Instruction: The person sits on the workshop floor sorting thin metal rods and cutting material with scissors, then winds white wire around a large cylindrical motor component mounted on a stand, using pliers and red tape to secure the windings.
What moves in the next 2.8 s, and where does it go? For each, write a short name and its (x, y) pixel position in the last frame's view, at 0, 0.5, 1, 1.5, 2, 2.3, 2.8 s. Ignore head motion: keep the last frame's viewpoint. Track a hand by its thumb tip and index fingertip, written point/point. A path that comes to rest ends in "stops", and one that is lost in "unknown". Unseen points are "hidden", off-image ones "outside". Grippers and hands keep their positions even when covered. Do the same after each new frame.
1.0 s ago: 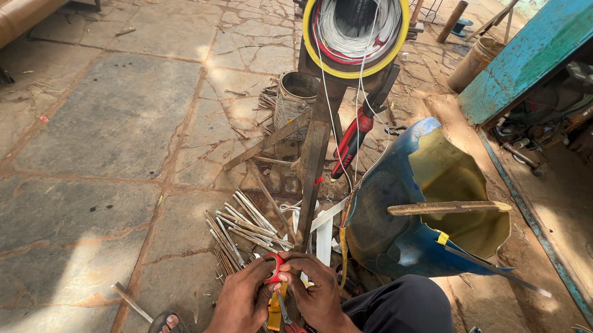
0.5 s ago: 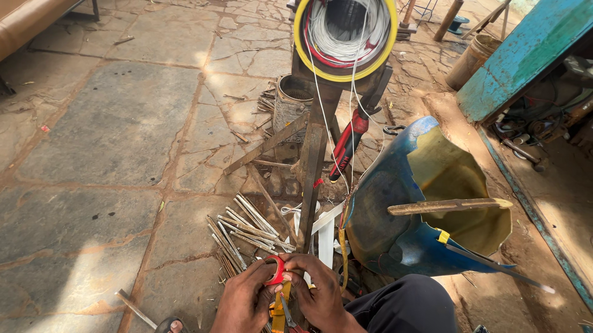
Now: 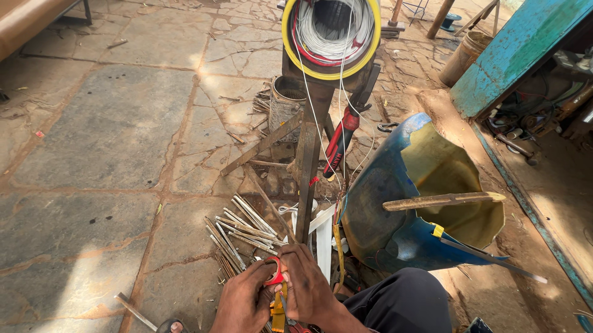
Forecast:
red tape roll: (274, 271) (276, 267) (283, 257) (282, 264) (332, 278) (377, 254) (324, 277)
white lead wires spliced to yellow cable: (340, 192) (340, 192) (340, 192) (340, 192) (340, 192) (335, 200) (255, 202)
left hand: (277, 286)/(279, 266) (277, 283)/(278, 264) (273, 269)/(272, 251) (271, 273)/(270, 262) (285, 244)/(286, 225) (336, 236)/(329, 222) (212, 215)/(190, 197)
right hand: (290, 274)/(284, 262) (286, 268)/(285, 263) (291, 267)/(291, 262) (280, 275)/(286, 255) (349, 294)/(328, 265) (408, 250)/(355, 215) (365, 285)/(270, 206)

